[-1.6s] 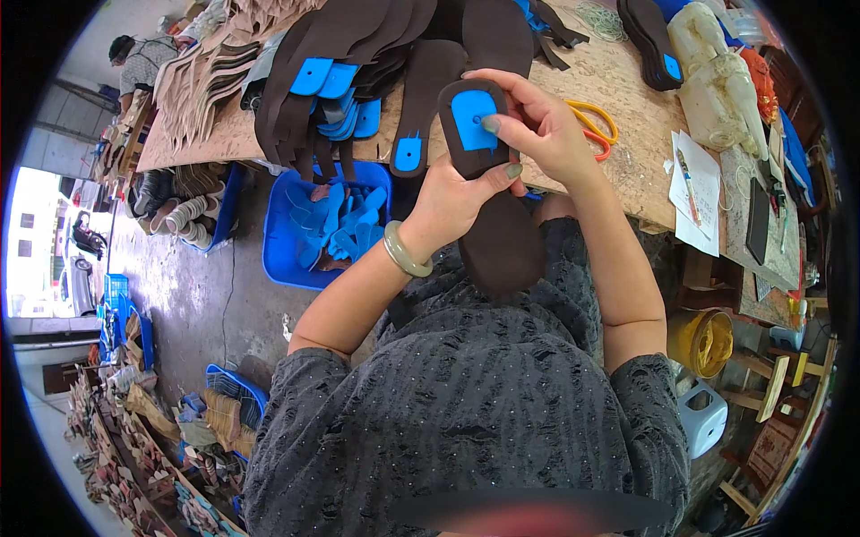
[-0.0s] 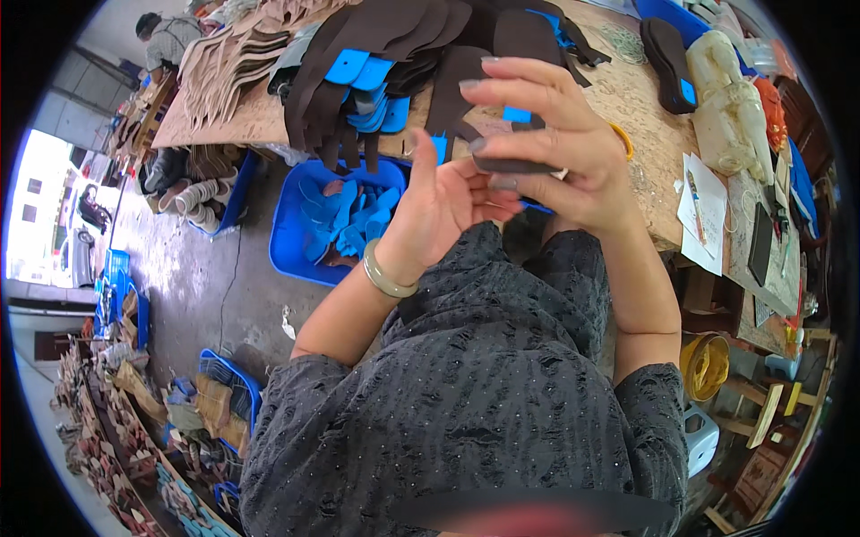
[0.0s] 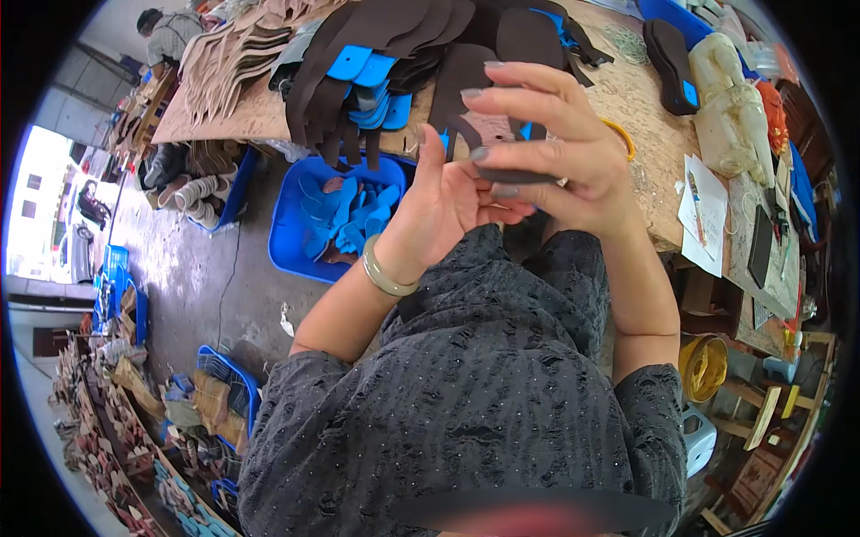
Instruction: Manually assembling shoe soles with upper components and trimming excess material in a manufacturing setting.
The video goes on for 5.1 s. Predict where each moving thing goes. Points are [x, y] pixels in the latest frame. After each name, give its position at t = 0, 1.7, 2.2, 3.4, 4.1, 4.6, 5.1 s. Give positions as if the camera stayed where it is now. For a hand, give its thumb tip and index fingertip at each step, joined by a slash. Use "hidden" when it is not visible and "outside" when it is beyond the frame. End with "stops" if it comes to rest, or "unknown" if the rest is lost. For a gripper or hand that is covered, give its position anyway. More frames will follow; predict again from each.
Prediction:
brown wrapped insole with pink underside and blue heel: [511, 164] [485, 78] [525, 82] [513, 117] [551, 116] [564, 134] [553, 130]
left hand: [404, 127]/[510, 150] [447, 62]/[520, 77] [503, 109]/[550, 115] [495, 87]/[536, 103] [535, 118]/[517, 82] [529, 91]/[573, 103] [534, 117]/[562, 117]
right hand: [510, 182]/[490, 151] [518, 123]/[488, 146] [548, 145]/[511, 151] [534, 133]/[522, 124] [554, 132]/[543, 109] [598, 127]/[570, 104] [584, 127]/[556, 102]

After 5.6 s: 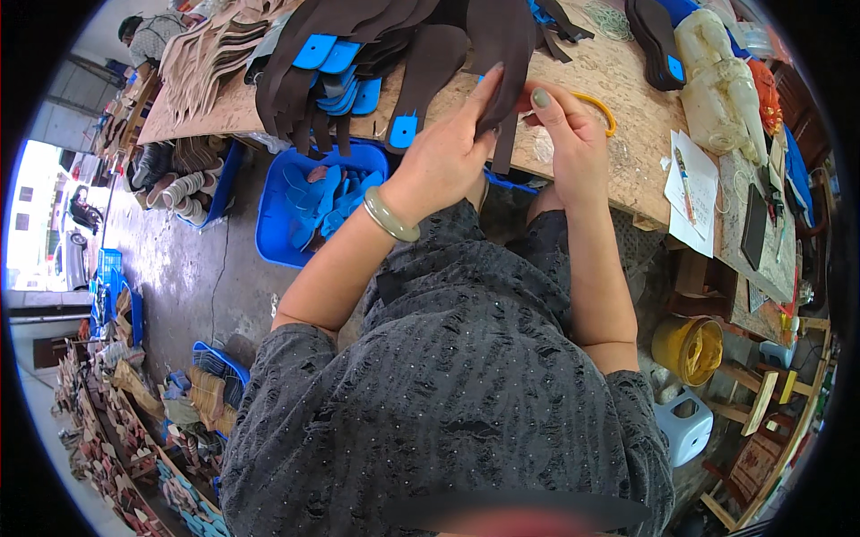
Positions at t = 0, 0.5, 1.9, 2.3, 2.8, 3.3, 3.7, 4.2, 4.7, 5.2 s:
brown wrapped insole with pink underside and blue heel: [503, 70] [497, 73] [477, 47] [458, 105] [512, 103] [489, 92] [475, 103] [496, 118] [496, 124] [490, 109]
left hand: [494, 132]/[496, 71] [469, 139]/[480, 70] [515, 152]/[473, 79] [439, 128]/[478, 143] [416, 95]/[470, 76] [440, 92]/[481, 85] [449, 104]/[487, 87] [481, 132]/[495, 105] [474, 119]/[494, 105] [466, 91]/[496, 87]
right hand: [531, 93]/[524, 81] [494, 118]/[501, 128] [488, 113]/[506, 118] [522, 110]/[521, 109] [530, 118]/[508, 104] [487, 122]/[483, 115] [539, 109]/[525, 105] [559, 107]/[512, 86] [537, 105]/[503, 120] [508, 143]/[490, 111]

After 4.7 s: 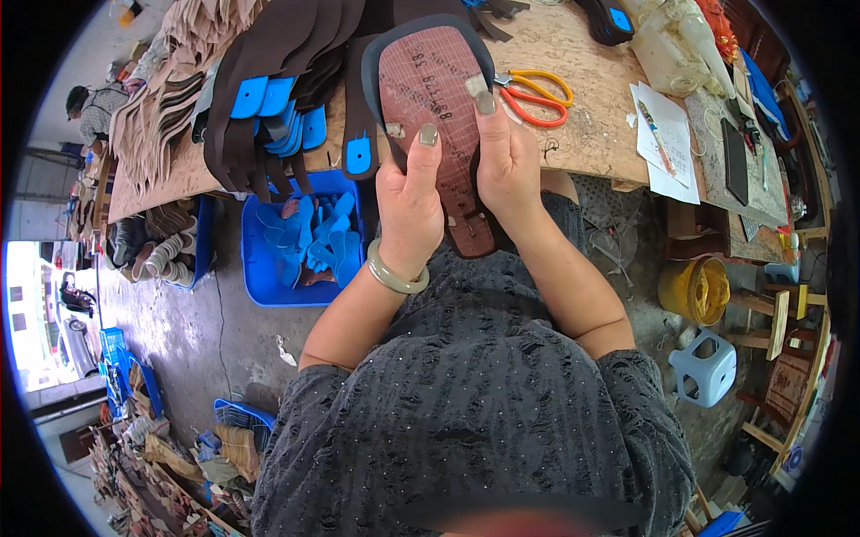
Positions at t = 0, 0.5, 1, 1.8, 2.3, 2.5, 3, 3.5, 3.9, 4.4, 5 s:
brown wrapped insole with pink underside and blue heel: [446, 132] [434, 111] [509, 108] outside outside stops
brown fabric-covered insole with blue heel and edge strip: hidden hidden [433, 20] [433, 20] [424, 41] [416, 35] [414, 44] [354, 52] [368, 54] [380, 47] [301, 83]
left hand: [421, 133]/[440, 112] [407, 105]/[438, 90] [252, 91]/[312, 34] [320, 132]/[284, 113] [387, 118]/[382, 94] [392, 63]/[368, 48] [364, 23]/[407, 23] [423, 84]/[422, 71] [427, 104]/[423, 88] [435, 107]/[440, 83] [376, 95]/[395, 80]
right hand: [484, 102]/[454, 124] [463, 149]/[438, 117] [558, 176]/[526, 154] [591, 2]/outside [461, 41]/[467, 35] [462, 33]/[462, 21] [455, 24]/[447, 23] [489, 63]/[491, 38] [464, 112]/[470, 87] [443, 93]/[438, 90] [459, 143]/[433, 105]

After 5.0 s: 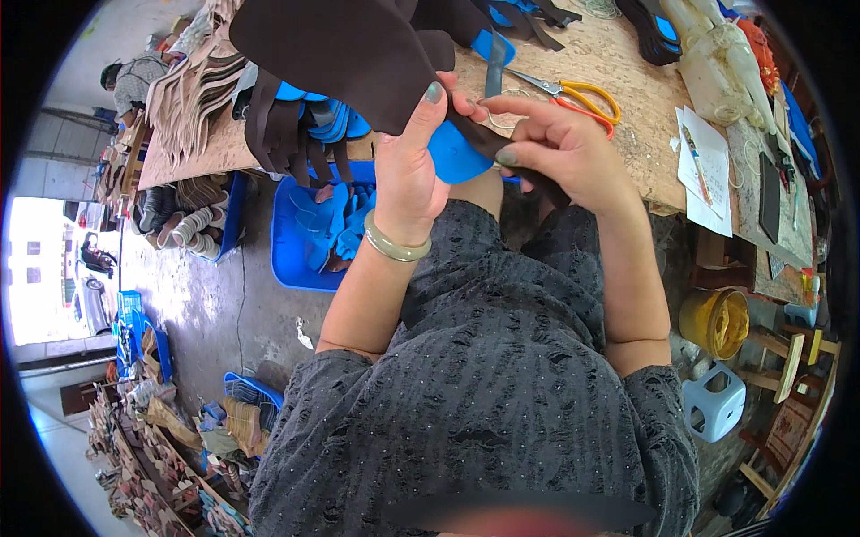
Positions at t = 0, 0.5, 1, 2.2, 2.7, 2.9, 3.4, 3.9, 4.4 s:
brown fabric-covered insole with blue heel and edge strip: [370, 70] [342, 43] [298, 59] [220, 203] [440, 233] [488, 225] [536, 191] [528, 196] [523, 185]
left hand: [433, 91]/[452, 78] [451, 99]/[454, 76] [406, 89]/[422, 66] [442, 157]/[427, 95] [521, 186]/[518, 174] [544, 182]/[539, 163] [541, 136]/[545, 135] [524, 124]/[538, 133] [485, 99]/[505, 95]
right hand: [510, 149]/[488, 108] [509, 137]/[504, 108] [501, 147]/[495, 129] [455, 121]/[456, 109] [562, 105]/[542, 88] [579, 105]/[571, 87] [565, 91]/[564, 79] [552, 89]/[550, 75] [531, 131]/[521, 114]

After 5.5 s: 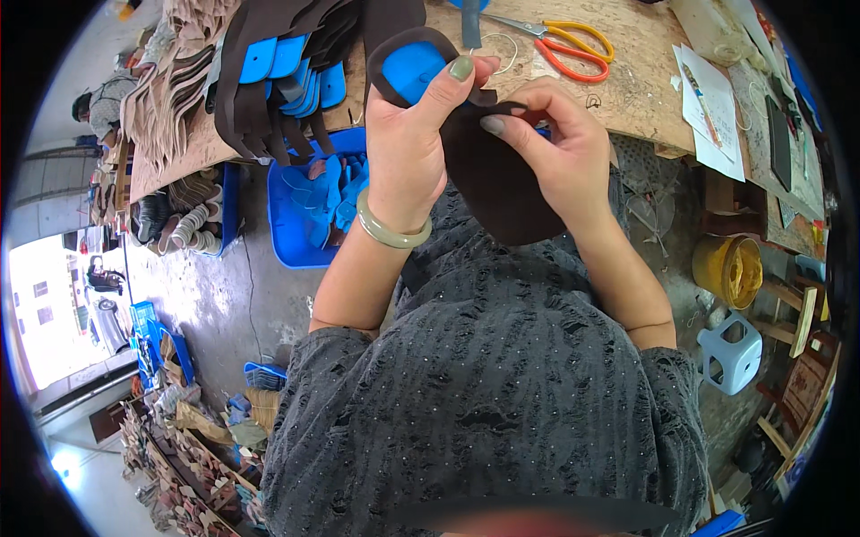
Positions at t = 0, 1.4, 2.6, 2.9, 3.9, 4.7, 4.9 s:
brown fabric-covered insole with blue heel and edge strip: [473, 148] [473, 166] [475, 171] [479, 170] [489, 164] [504, 184] [506, 184]
left hand: [461, 63]/[467, 60] [474, 99]/[455, 51] [477, 90]/[478, 79] [470, 82]/[469, 66] [482, 74]/[486, 57] [525, 126]/[533, 120] [530, 123]/[537, 116]
right hand: [496, 121]/[506, 112] [512, 124]/[499, 124] [482, 138]/[476, 124] [493, 119]/[476, 105] [475, 118]/[478, 124] [509, 58]/[494, 43] [515, 71]/[493, 54]

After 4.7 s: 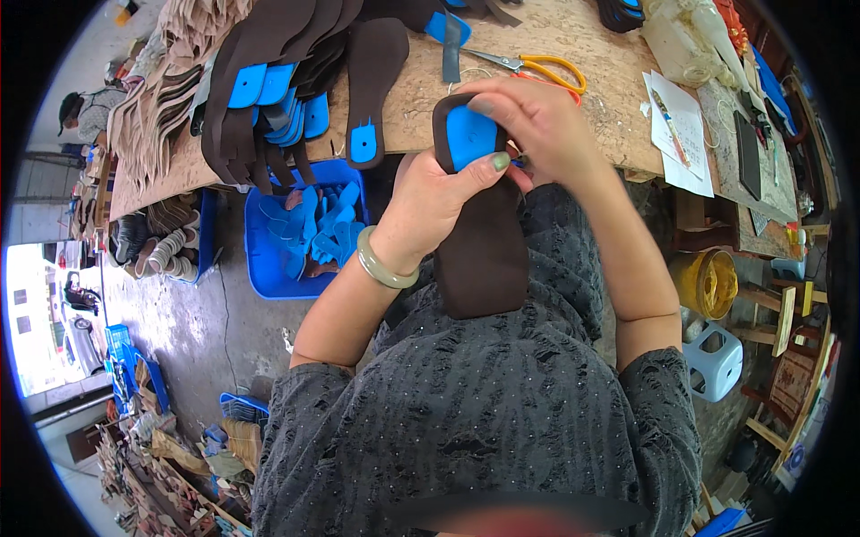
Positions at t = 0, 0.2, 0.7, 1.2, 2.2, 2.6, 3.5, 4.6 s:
brown fabric-covered insole with blue heel and edge strip: [480, 215] [482, 215] [490, 223] [490, 226] [492, 225] [471, 198] [459, 236] [471, 202]
left hand: [500, 159]/[507, 153] [504, 156]/[511, 149] [520, 172]/[526, 162] [516, 180]/[531, 166] [526, 188]/[535, 174] [480, 141]/[490, 127] [446, 217]/[468, 186] [459, 137]/[478, 112]
right hand: [487, 95]/[473, 81] [492, 107]/[471, 91] [508, 120]/[483, 112] [509, 152]/[485, 115] [490, 113]/[469, 114] [537, 66]/[499, 56] [470, 216]/[438, 171] [475, 147]/[470, 142]

